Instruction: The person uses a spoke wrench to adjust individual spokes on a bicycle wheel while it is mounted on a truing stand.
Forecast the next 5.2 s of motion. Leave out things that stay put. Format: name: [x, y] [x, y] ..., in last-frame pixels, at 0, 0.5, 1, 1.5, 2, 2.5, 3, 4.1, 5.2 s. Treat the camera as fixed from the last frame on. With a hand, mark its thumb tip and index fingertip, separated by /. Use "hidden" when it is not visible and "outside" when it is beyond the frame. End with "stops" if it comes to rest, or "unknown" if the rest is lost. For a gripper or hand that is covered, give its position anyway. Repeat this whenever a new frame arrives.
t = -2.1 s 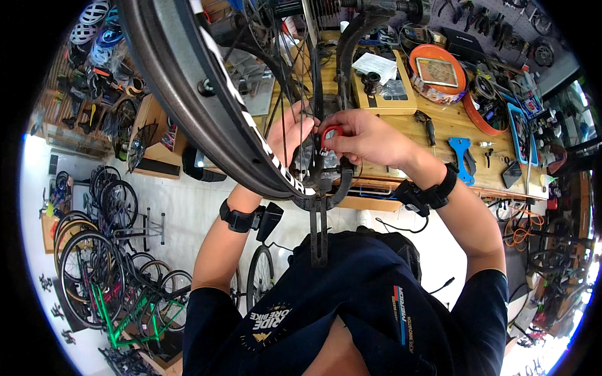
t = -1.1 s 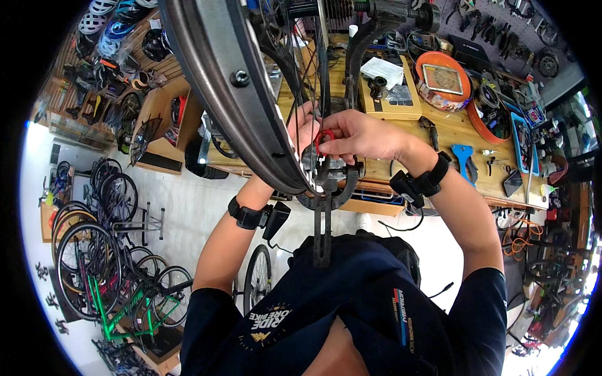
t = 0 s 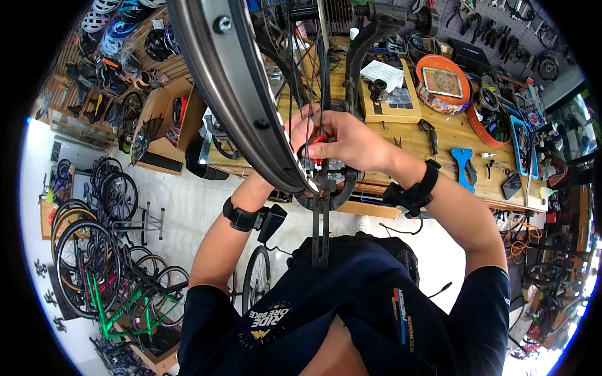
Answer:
red spoke wrench: [318, 147] [318, 138] [311, 141] [315, 144] [323, 133] [350, 101] [347, 125] [351, 123] [343, 132]
black bicycle wheel: [250, 94] [266, 95] [268, 96] [258, 96] [271, 94] [266, 94] [254, 92] [255, 95] [248, 87]
left hand: [305, 117]/[316, 108] [308, 113]/[318, 110] [285, 73]/[312, 106] [307, 117]/[316, 114] [286, 98]/[311, 95] [319, 135]/[310, 99] [305, 104]/[322, 110] [262, 59]/[295, 65] [312, 138]/[309, 134]
right hand: [304, 151]/[311, 148] [308, 144]/[316, 130] [321, 132]/[292, 134] [301, 151]/[309, 152] [325, 132]/[323, 134] [357, 97]/[353, 95] [353, 127]/[345, 119] [350, 123]/[345, 120] [343, 132]/[339, 126]

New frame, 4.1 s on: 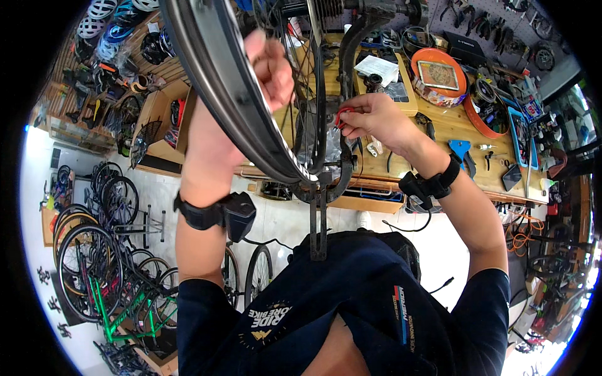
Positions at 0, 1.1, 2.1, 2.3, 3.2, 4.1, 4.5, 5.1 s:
red spoke wrench: [344, 116] [336, 125] [338, 126] [338, 128] [330, 134] [318, 137] [315, 138] [310, 131]
black bicycle wheel: [245, 88] [239, 83] [240, 87] [238, 86] [226, 86] [235, 90] [236, 93] [244, 91]
left hand: [249, 54]/[283, 59] [304, 131]/[301, 127] [301, 107]/[305, 100] [313, 116]/[310, 98] [287, 93]/[307, 96] [297, 110]/[310, 103] stops
right hand: [343, 115]/[338, 113] [337, 125]/[332, 120] [339, 126]/[334, 123] [339, 127]/[335, 125] [331, 133]/[326, 129] [318, 133]/[315, 136] [306, 144]/[308, 145] [301, 139]/[311, 133]

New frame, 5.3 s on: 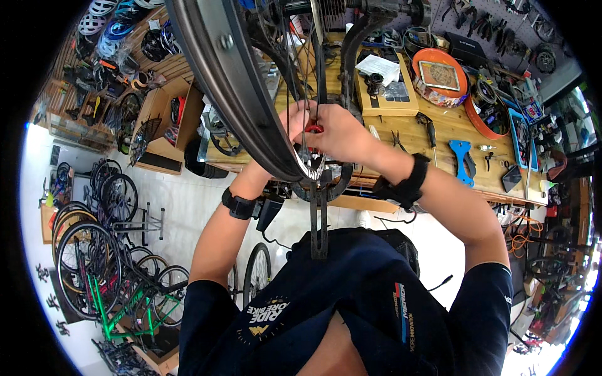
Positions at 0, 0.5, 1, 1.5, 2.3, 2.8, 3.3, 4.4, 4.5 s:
red spoke wrench: [313, 129] [302, 126] [309, 135] [319, 124] [341, 113] [323, 135] [315, 138] [307, 142] [302, 139]
left hand: [301, 107]/[313, 105] [272, 93]/[278, 60] [299, 109]/[310, 106] [280, 106]/[298, 90] [309, 122]/[303, 91] [311, 122]/[304, 90] [309, 124]/[303, 89] [296, 111]/[292, 93] [291, 98]/[289, 91]
right hand: [299, 136]/[304, 131] [314, 115]/[276, 119] [296, 145]/[305, 140] [322, 122]/[318, 124] [347, 112]/[339, 107] [322, 134]/[319, 131] [311, 144]/[315, 133] [291, 142]/[285, 136] [298, 140]/[284, 138]

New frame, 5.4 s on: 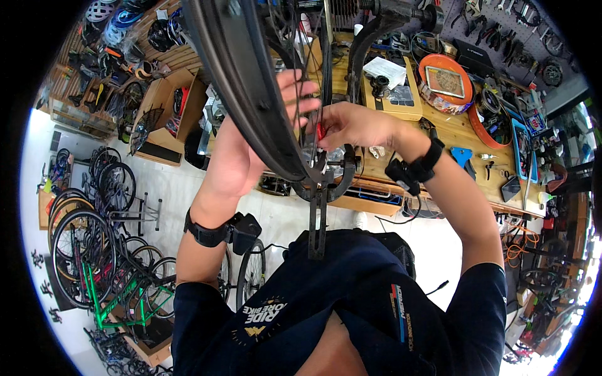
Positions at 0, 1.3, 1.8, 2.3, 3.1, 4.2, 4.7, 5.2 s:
red spoke wrench: [321, 131] [362, 102] [331, 137] [358, 119] [349, 131] [322, 135] [318, 140] [320, 133]
black bicycle wheel: [257, 88] [255, 85] [252, 86] [252, 86] [234, 86] [239, 92] [226, 97] [231, 97]
left hand: [253, 86]/[299, 73] [323, 142]/[315, 99] [309, 128]/[306, 102] [297, 98]/[305, 92] [308, 107]/[308, 84] [307, 105]/[310, 84] [304, 107]/[307, 85] [316, 120]/[313, 90]
right hand: [318, 142]/[312, 137] [367, 100]/[360, 97] [336, 137]/[329, 127] [359, 122]/[353, 112] [349, 137]/[343, 125] [313, 141]/[314, 145] [317, 143]/[307, 142] [310, 140]/[319, 135]

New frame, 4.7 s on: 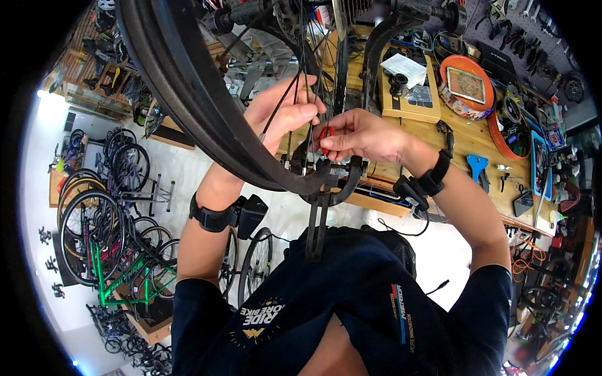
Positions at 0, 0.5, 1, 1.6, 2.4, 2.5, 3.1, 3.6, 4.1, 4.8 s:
red spoke wrench: [325, 140] [329, 132] [329, 126] [313, 142] [317, 144] [322, 135] [330, 99] [362, 111] [398, 138] [447, 176]
black bicycle wheel: [228, 95] [234, 94] [245, 95] [257, 94] [228, 91] [228, 93] [242, 86] [250, 84] [244, 85] [237, 84]
left hand: [306, 108]/[315, 83] [321, 122]/[322, 88] [319, 111]/[324, 84] [267, 23]/[308, 52] [287, 48]/[314, 70] [311, 100]/[318, 83] [317, 109]/[320, 79] [337, 122]/[326, 78] [324, 103]/[315, 72] [226, 75]/[282, 65]
right hand: [323, 143]/[314, 141] [317, 138]/[328, 133] [312, 138]/[326, 128] [331, 137]/[297, 132] [312, 147]/[310, 144] [313, 143]/[326, 141] [335, 101]/[329, 100] [368, 110]/[359, 101] [405, 139]/[398, 125] [453, 178]/[451, 162]

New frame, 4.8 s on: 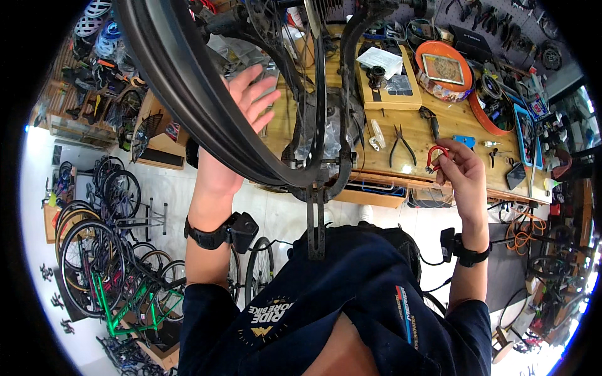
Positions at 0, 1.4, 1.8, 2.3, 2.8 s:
red spoke wrench: [436, 156] [443, 162] [443, 163] [432, 208] [425, 218]
black bicycle wheel: [219, 92] [215, 91] [250, 105] [301, 105] [302, 107]
left hand: [208, 83]/[261, 69] [169, 119]/[236, 83] [185, 133]/[223, 104] [212, 137]/[255, 117] [208, 141]/[249, 124]
right hand: [443, 157]/[439, 142] [449, 161]/[445, 150] [448, 162]/[444, 151] [438, 208]/[436, 195] [431, 219]/[431, 206]

